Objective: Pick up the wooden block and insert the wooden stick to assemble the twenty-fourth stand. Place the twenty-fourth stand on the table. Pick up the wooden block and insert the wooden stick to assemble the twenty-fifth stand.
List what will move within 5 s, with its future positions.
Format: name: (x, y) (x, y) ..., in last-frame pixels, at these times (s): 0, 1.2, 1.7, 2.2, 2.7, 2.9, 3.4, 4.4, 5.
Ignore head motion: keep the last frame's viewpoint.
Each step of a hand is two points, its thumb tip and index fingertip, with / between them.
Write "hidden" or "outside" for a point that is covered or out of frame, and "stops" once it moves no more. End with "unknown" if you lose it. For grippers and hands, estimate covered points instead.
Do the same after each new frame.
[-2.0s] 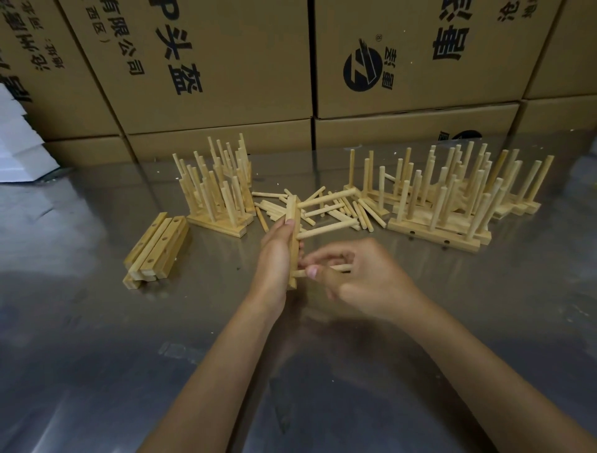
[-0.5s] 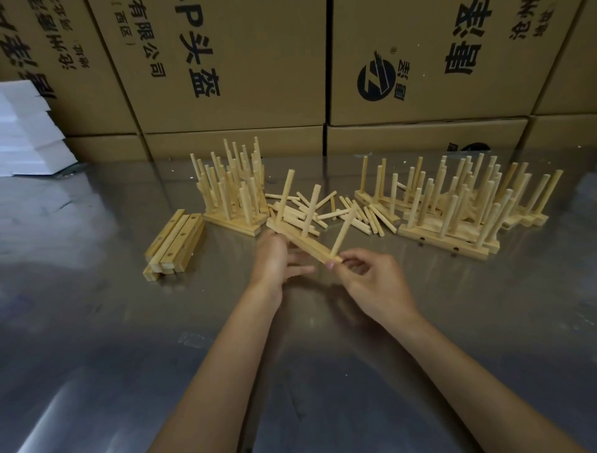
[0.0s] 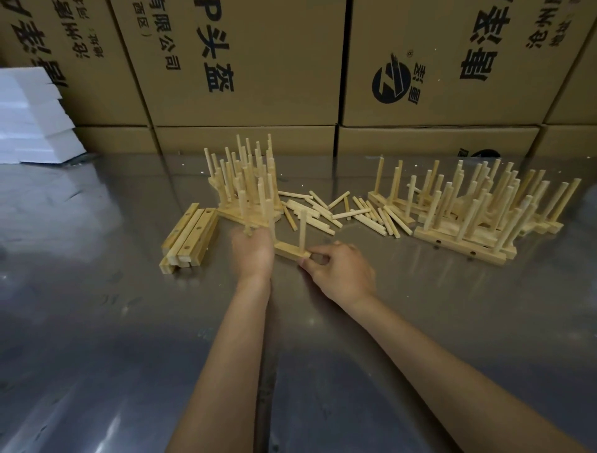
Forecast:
wooden block with pegs: (275, 247) (249, 224) stops
wooden block with holes: (205, 239) (225, 244) (306, 251) (319, 257) (331, 261) (329, 258) (329, 263) (328, 271) (290, 258)
thin wooden stick: (302, 230) (267, 204) stops
thin wooden stick: hidden (316, 232) (369, 242) (375, 241) (378, 239) (376, 237) (372, 240) (366, 248) (324, 227)
left hand: (256, 235)/(254, 229) (246, 254)/(228, 249) (320, 241)/(315, 224) (329, 220)/(348, 230) (349, 228)/(361, 208) (349, 225)/(357, 208) (349, 232)/(360, 213) (350, 240)/(360, 223) (296, 226)/(294, 215)
right hand: (299, 254)/(303, 244) (330, 235)/(327, 237) (370, 249)/(363, 238) (377, 249)/(365, 239) (379, 243)/(367, 240) (379, 240)/(368, 240) (377, 244)/(372, 251) (367, 244)/(365, 269) (391, 243)/(387, 229)

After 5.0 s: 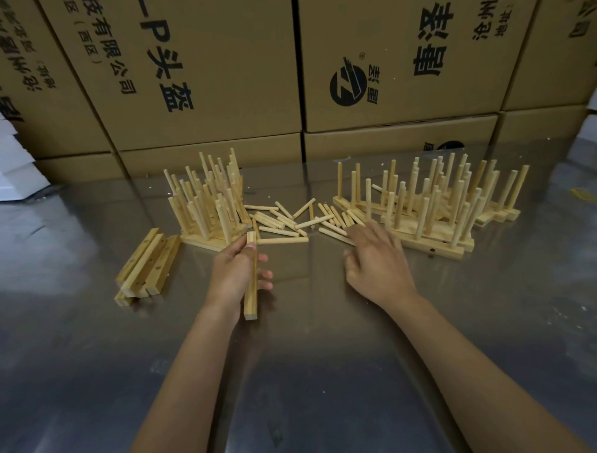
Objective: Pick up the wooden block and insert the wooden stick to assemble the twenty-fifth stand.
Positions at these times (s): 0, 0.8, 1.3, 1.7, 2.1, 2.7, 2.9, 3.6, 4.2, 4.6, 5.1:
wooden block with holes: (251, 276) (264, 280) (281, 286) (284, 283) (289, 286) (294, 285) (293, 285) (271, 271) (270, 271) (265, 269) (264, 269)
thin wooden stick: (283, 240) (303, 237) (327, 250) (331, 245) (338, 248) (342, 247) (339, 244) (286, 218) (285, 220) (278, 218) (279, 218)
thin wooden stick: (339, 236) (296, 274) (308, 282) (297, 277) (302, 280) (321, 279) (322, 278) (295, 244) (294, 245) (285, 240) (286, 240)
thin wooden stick: hidden hidden hidden hidden hidden hidden hidden hidden (360, 246) (358, 244) (309, 279)
left hand: (252, 243)/(252, 231) (269, 243)/(280, 260) (291, 241)/(305, 253) (292, 236)/(301, 242) (298, 240)/(315, 245) (304, 244)/(318, 260) (303, 245)/(316, 258) (261, 238)/(278, 247) (260, 238)/(275, 249) (256, 240)/(271, 244) (255, 239)/(270, 249)
right hand: (350, 249)/(346, 235) (295, 277)/(280, 273) (297, 277)/(295, 290) (302, 275)/(311, 294) (307, 280)/(314, 296) (310, 282)/(312, 279) (308, 277)/(312, 284) (347, 249)/(351, 215) (367, 262)/(360, 249) (382, 224)/(377, 212) (301, 288)/(290, 273)

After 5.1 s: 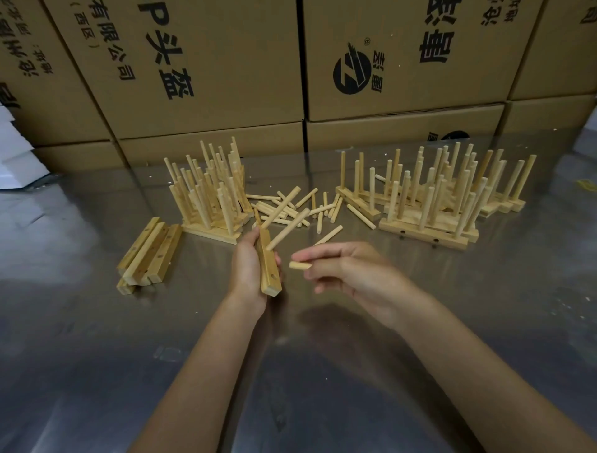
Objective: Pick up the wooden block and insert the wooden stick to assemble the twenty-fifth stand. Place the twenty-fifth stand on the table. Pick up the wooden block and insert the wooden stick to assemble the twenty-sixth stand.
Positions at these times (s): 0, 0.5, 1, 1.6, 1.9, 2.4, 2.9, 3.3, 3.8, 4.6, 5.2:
wooden block with holes: (267, 258) (282, 265) (279, 264) (273, 266) (274, 265) (267, 253) (274, 242) (234, 262) (203, 236) (208, 231) (208, 231)
wooden block with holes: hidden hidden hidden hidden hidden hidden hidden (146, 261) (157, 247) (246, 251) (269, 265)
thin wooden stick: (282, 206) (312, 219) (312, 221) (313, 227) (312, 224) (279, 200) (251, 190) (198, 225) hidden hidden hidden
thin wooden stick: (288, 229) (314, 250) (312, 253) (308, 255) (308, 253) (288, 226) (282, 210) (227, 231) hidden hidden hidden
thin wooden stick: (312, 267) (311, 288) (300, 292) (274, 291) (282, 291) (300, 254) (314, 226) (259, 239) (223, 213) stops
thin wooden stick: (327, 236) (327, 236) (327, 236) (327, 236) (327, 236) (327, 236) (327, 236) (327, 236) (327, 236) (317, 238) (322, 251)
left hand: (258, 228)/(272, 238) (281, 229)/(298, 234) (279, 228)/(293, 226) (279, 231)/(290, 248) (277, 228)/(289, 241) (251, 221)/(265, 218) (240, 228)/(251, 219) (178, 248)/(171, 229) (192, 263)/(167, 248) (255, 227)/(279, 240) (265, 243)/(290, 247)
right hand: (304, 276)/(293, 261) (294, 289)/(293, 296) (288, 287)/(288, 294) (273, 292)/(285, 293) (275, 291)/(284, 296) (290, 251)/(305, 220) (295, 264)/(299, 265) (263, 268)/(279, 282) (228, 241)/(236, 244) (307, 233)/(296, 228) (326, 250)/(318, 245)

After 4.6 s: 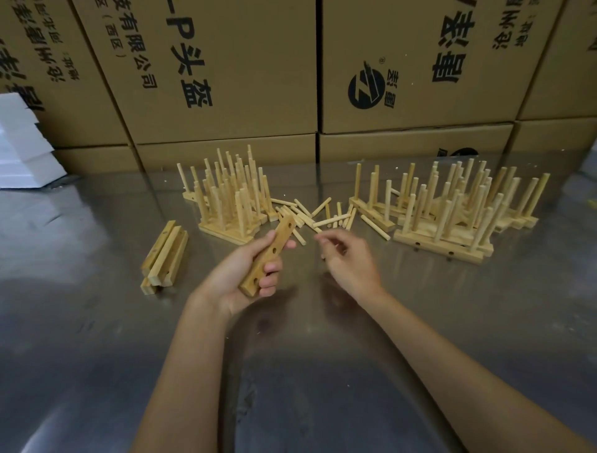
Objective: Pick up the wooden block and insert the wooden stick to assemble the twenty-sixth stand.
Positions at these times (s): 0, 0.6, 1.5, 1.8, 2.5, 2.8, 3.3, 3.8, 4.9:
wooden block with holes: (268, 256) (289, 271) (300, 278) (300, 278) (307, 284) (297, 284) (297, 281) (303, 287) (264, 263)
thin wooden stick: (334, 247) (338, 260) (343, 254) (345, 252) (346, 263) (340, 260) (335, 255) (339, 261) (282, 212)
left hand: (277, 233)/(299, 247) (285, 249)/(308, 254) (320, 240)/(331, 225) (321, 240)/(334, 224) (330, 249)/(346, 232) (320, 249)/(334, 238) (316, 246)/(330, 233) (323, 251)/(335, 235) (258, 234)/(282, 237)
right hand: (325, 241)/(314, 236) (342, 258)/(334, 254) (336, 258)/(332, 255) (340, 250)/(339, 251) (346, 252)/(341, 268) (328, 264)/(334, 254) (345, 262)/(347, 262) (342, 257)/(349, 281) (329, 216)/(327, 216)

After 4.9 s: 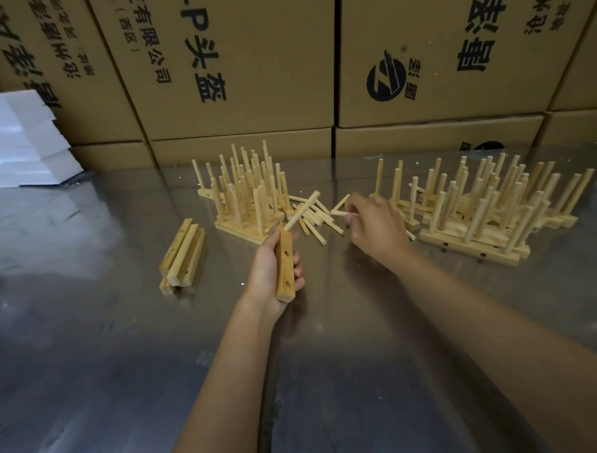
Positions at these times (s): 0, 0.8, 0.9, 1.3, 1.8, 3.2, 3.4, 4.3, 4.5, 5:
wooden block with holes: (285, 263) (322, 279) (321, 279) (324, 281) (328, 281) (296, 263) (294, 262) (293, 264) (298, 265) (303, 264)
thin wooden stick: (302, 210) (354, 229) (351, 228) (356, 231) (362, 235) (298, 204) (297, 204) (302, 209) (311, 211) (323, 213)
thin wooden stick: (345, 214) (339, 271) (337, 270) (341, 271) hidden (308, 230) (307, 228) (311, 236) (320, 240) (329, 246)
thin wooden stick: hidden hidden hidden hidden hidden (351, 251) (337, 266) hidden hidden hidden
left hand: (278, 233)/(302, 236) (319, 237)/(335, 271) (317, 236)/(332, 271) (318, 237)/(338, 276) (326, 239)/(346, 258) (278, 227)/(301, 237) (277, 228)/(298, 237) (286, 233)/(307, 249) (282, 229)/(297, 234) (288, 229)/(307, 235)
right hand: (351, 215)/(349, 215) (344, 272)/(333, 275) (336, 268)/(327, 269) (335, 264)/(353, 276) (343, 277)/(356, 287) (360, 249)/(359, 246) (347, 272)/(338, 270) unknown

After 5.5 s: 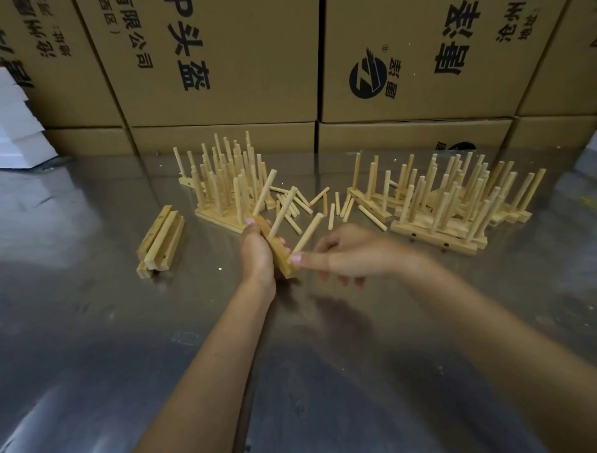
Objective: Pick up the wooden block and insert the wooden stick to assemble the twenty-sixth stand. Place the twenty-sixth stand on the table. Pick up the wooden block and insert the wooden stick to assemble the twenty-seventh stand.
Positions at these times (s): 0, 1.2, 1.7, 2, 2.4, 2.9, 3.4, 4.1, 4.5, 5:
wooden block with holes: (274, 247) (227, 224) stops
wooden block with holes: hidden (175, 241) (213, 248) (257, 234) (272, 251) (278, 264) (293, 276) (297, 281) (296, 280) (295, 275)
thin wooden stick: (265, 192) (200, 197) stops
thin wooden stick: (283, 212) (223, 200) stops
thin wooden stick: (307, 234) (249, 204) stops
thin wooden stick: (331, 217) (331, 217) (331, 217) (331, 217) (332, 215) (340, 248) (337, 252) (337, 256) (335, 256) (338, 251)
left hand: (250, 219)/(275, 225) (206, 249)/(187, 232) (219, 247)/(202, 250) (252, 220)/(252, 223) (275, 216)/(286, 226) (286, 229)/(310, 232) (315, 239)/(326, 249) (319, 244)/(333, 253) (318, 243)/(333, 252) (312, 236)/(326, 245)
right hand: (290, 257)/(312, 271) (243, 223)/(265, 236) (263, 232)/(266, 232) (290, 251)/(281, 247) (335, 237)/(325, 214) (349, 247)/(342, 242) (341, 255)/(334, 254) (341, 255)/(342, 275) (340, 254)/(341, 273) (345, 225)/(338, 230)

